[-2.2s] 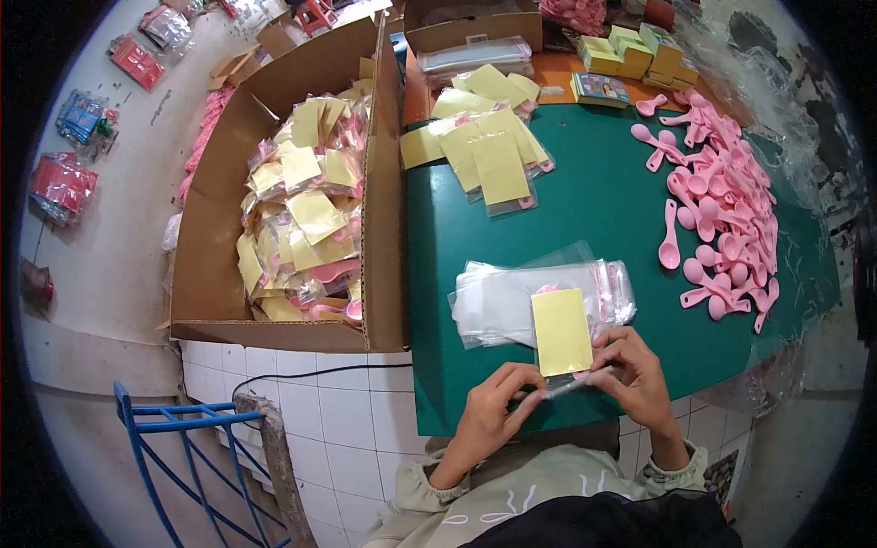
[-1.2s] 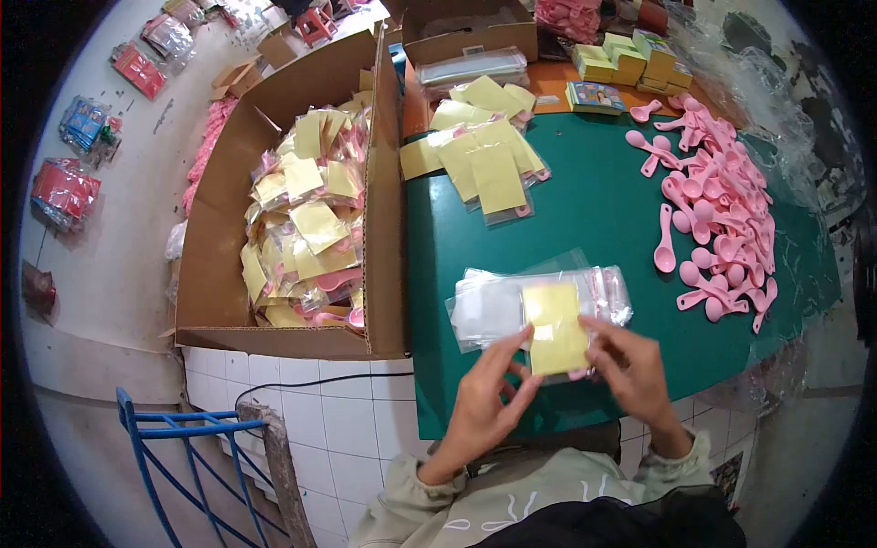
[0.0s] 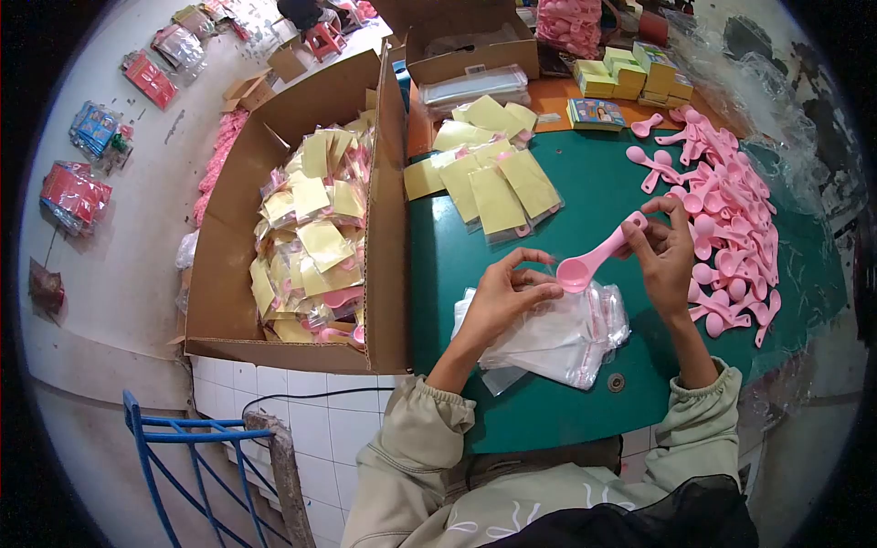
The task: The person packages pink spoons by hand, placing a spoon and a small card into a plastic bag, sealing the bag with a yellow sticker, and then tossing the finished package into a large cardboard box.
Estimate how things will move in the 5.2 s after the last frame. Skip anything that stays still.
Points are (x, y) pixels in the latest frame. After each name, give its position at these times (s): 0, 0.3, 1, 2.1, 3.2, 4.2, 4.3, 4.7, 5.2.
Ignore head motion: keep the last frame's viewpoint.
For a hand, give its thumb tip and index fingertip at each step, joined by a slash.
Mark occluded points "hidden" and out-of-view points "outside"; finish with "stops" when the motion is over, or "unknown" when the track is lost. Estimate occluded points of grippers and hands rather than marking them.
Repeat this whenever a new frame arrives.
pink plastic spoon: (598, 255) (597, 256) (579, 283) (531, 305) (566, 314) (570, 277) (570, 268) (551, 334) (554, 344)
clear plastic bag: (555, 285) (557, 286) (571, 287) (547, 272) (571, 316) (571, 262) (575, 262) (521, 315) (523, 321)
yellow-backed picture card: hidden hidden hidden (596, 110) (580, 306) (574, 250) (569, 252) (519, 301) (521, 311)
left hand: (558, 287)/(550, 261) (558, 284)/(553, 259) (560, 280)/(572, 300) (533, 253)/(557, 259) (572, 300)/(558, 238) (529, 277)/(496, 215) (509, 292)/(478, 241) (505, 386)/(498, 343) (511, 380)/(499, 335)
right hand: (628, 224)/(642, 209) (623, 228)/(644, 217) (618, 245)/(619, 241) (613, 98)/(621, 94) (591, 308)/(599, 293) (599, 248)/(604, 241) (595, 266)/(597, 247) (547, 398)/(543, 374) (525, 414)/(526, 398)

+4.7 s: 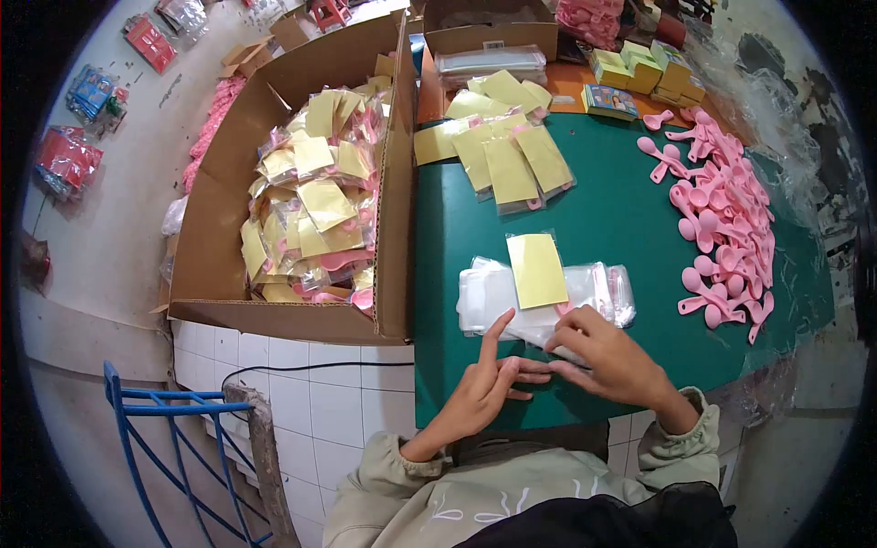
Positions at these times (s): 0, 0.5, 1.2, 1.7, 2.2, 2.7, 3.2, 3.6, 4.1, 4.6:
pink plastic spoon: (562, 308) (563, 319) (562, 329) (574, 357) (576, 382) hidden hidden hidden hidden hidden
clear plastic bag: (539, 284) (538, 291) (543, 301) (550, 326) (550, 344) (543, 343) (551, 329) (554, 162) stops
yellow-backed picture card: (537, 270) (537, 280) (542, 287) (549, 316) (550, 341) (543, 340) (552, 326) (555, 157) stops
pink plastic spoon: hidden hidden hidden hidden hidden hidden hidden hidden (658, 185) (627, 185)
clear plastic bag: hidden hidden hidden hidden hidden hidden hidden hidden (577, 285) (572, 246)
left hand: (516, 358)/(508, 314) (520, 353)/(509, 305) (533, 362)/(544, 342) (525, 398)/(549, 374) (533, 401)/(531, 391) (526, 387)/(513, 368) (532, 377)/(531, 336) (587, 249)/(580, 216) (578, 277)/(576, 260) (571, 236)/(570, 224)
right hand: (558, 372)/(556, 347) (533, 390)/(536, 373) (793, 242)/(791, 239) (578, 378)/(581, 366) (581, 386)/(585, 379) (570, 377)/(579, 373) (577, 368)/(577, 329) (678, 164)/(679, 146) (678, 193)/(672, 191) (640, 174)/(646, 169)

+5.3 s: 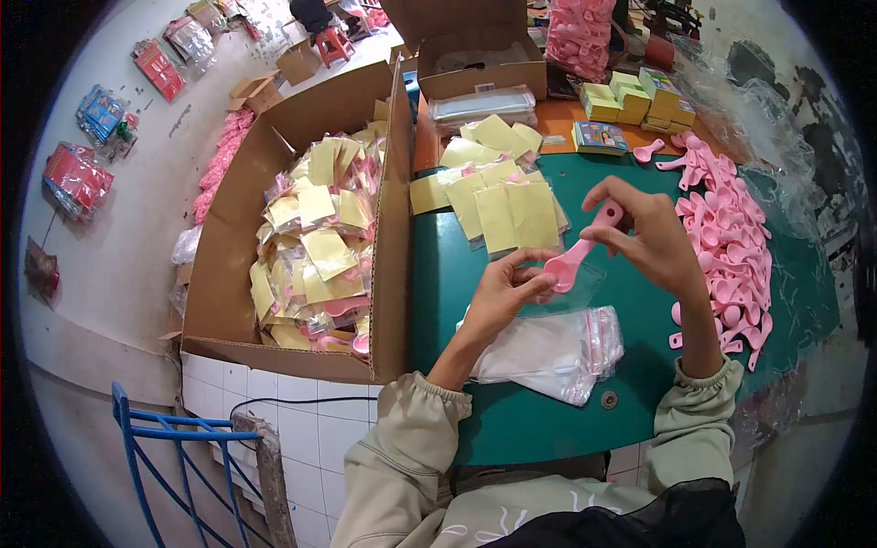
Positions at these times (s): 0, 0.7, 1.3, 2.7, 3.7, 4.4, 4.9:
pink plastic spoon: (581, 249) (570, 241) (535, 254) (523, 259) (602, 257) (577, 308) (561, 338)
clear plastic bag: (562, 288) (551, 283) (541, 253) (537, 253) (597, 240) (548, 310) (550, 309)
yellow-backed picture card: hidden hidden hidden (619, 203) (603, 226) (548, 297) (549, 296)
left hand: (554, 273)/(555, 258) (545, 263)/(550, 252) (539, 188)/(559, 204) (552, 208)/(566, 218) (571, 255)/(576, 202) (514, 354)/(509, 317) (515, 365)/(522, 329)
right hand: (589, 229)/(597, 210) (580, 208)/(600, 194) (607, 216)/(569, 174) (640, 187)/(642, 177) (631, 223)/(655, 215) (565, 382)/(557, 350) (535, 395)/(541, 380)

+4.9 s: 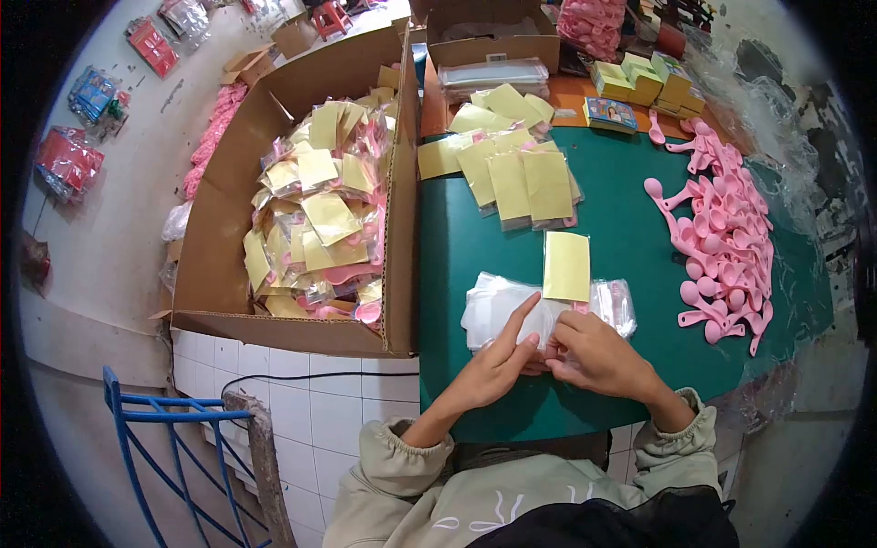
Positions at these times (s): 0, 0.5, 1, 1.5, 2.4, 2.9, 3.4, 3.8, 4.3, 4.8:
pink plastic spoon: (580, 308) (578, 328) (577, 333) (578, 385) (579, 395) (576, 398) (599, 347) hidden hidden hidden
clear plastic bag: (566, 279) (562, 297) (558, 303) (557, 353) (555, 356) (553, 357) (562, 295) (509, 151) stops
yellow-backed picture card: (566, 266) (562, 283) (559, 287) (557, 340) (556, 350) (553, 352) (562, 291) (510, 147) stops
pink plastic spoon: (662, 203) (662, 203) (662, 203) (662, 203) (662, 203) (662, 203) (662, 203) (660, 200) (643, 233) (631, 236)
left hand: (534, 335)/(538, 299) (540, 337)/(540, 291) (539, 348)/(557, 348) (524, 412)/(546, 402) (540, 412)/(538, 402) (537, 406)/(528, 394) (552, 366)/(556, 315) (579, 298)/(576, 273) (579, 277)/(578, 269) (576, 257)/(581, 257)
right hand: (552, 368)/(558, 353) (554, 397)/(558, 385) (800, 263)/(799, 259) (585, 406)/(589, 390) (589, 400)/(590, 396) (585, 391)/(592, 386) (612, 342)/(609, 313) (668, 223)/(673, 206) (674, 224)/(662, 218) (649, 217)/(645, 209)

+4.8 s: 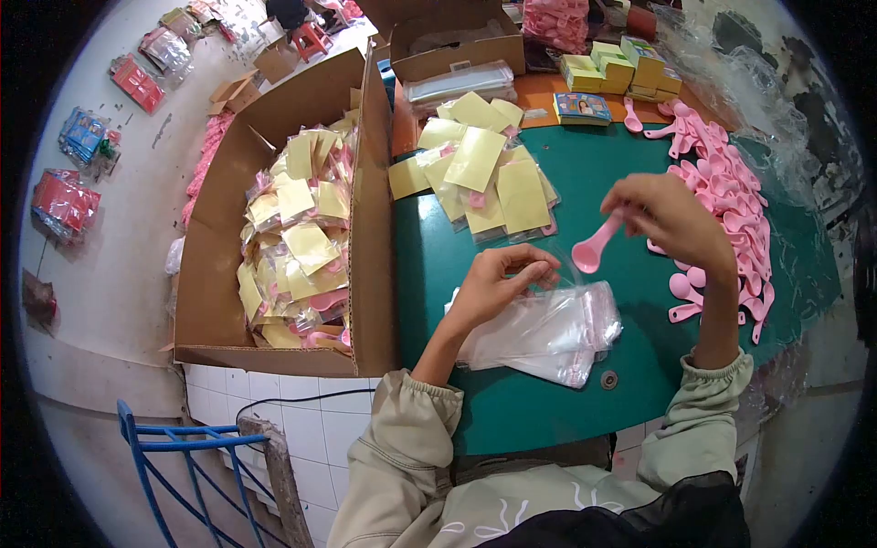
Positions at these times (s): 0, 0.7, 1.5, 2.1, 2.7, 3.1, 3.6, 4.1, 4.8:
pink plastic spoon: (602, 237) (593, 221) (573, 227) (575, 223) (560, 236) (520, 291) (520, 293) (516, 315) (558, 317)
clear plastic bag: (537, 299) (543, 279) (550, 280) (546, 285) (541, 275) (524, 282) (529, 278) (529, 303) (558, 302)
yellow-backed picture card: hidden hidden hidden hidden hidden hidden (584, 107) (589, 231) (561, 288)
left hand: (546, 265)/(553, 263) (537, 257)/(539, 249) (544, 257)/(547, 241) (543, 258)/(547, 244) (535, 242)/(559, 247) (511, 236)/(540, 235) (514, 236)/(544, 241) (532, 255)/(554, 260) (531, 322)/(524, 253)
right hand: (618, 215)/(614, 207) (613, 185)/(619, 176) (592, 190)/(596, 179) (596, 186)/(600, 174) (572, 200)/(586, 183) (596, 135)/(551, 168) (601, 100)/(611, 97) (621, 216)/(617, 197) (594, 295)/(615, 283)

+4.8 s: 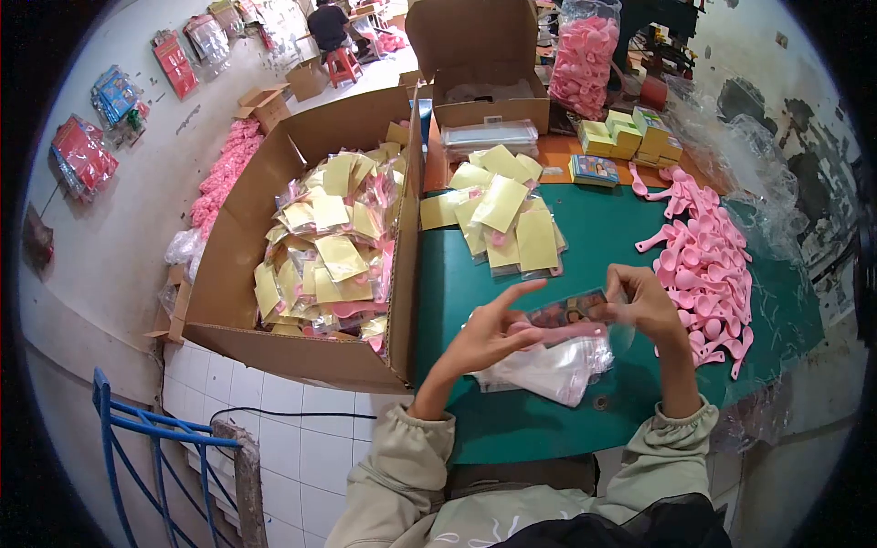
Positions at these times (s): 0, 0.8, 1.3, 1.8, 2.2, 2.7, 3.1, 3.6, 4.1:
pink plastic spoon: (565, 333) (559, 327) (536, 357) (544, 369) (547, 379) (551, 391) (555, 400) (560, 419) (559, 424)
clear plastic bag: (565, 322) (565, 323) (527, 333) (526, 345) (530, 362) (532, 366) (539, 376) (542, 387) (542, 391)
yellow-backed picture card: (569, 311) (563, 315) (529, 322) (527, 334) (530, 351) (533, 353) (539, 362) (542, 383) (542, 387)
left hand: (542, 336)/(540, 282) (513, 333)/(498, 276) (486, 385)/(481, 354) (497, 400)/(498, 365) (515, 407)/(513, 365) (510, 408)/(531, 406) (514, 421)/(536, 416) (525, 432)/(523, 423) (527, 424)/(516, 407)
right hand: (595, 318)/(611, 310) (591, 325)/(593, 312) (529, 405)/(533, 385) (520, 425)/(523, 414) (525, 442)/(527, 433) (777, 312)/(778, 312) (562, 428)/(569, 403) (566, 428)/(570, 419) (566, 412)/(575, 411)

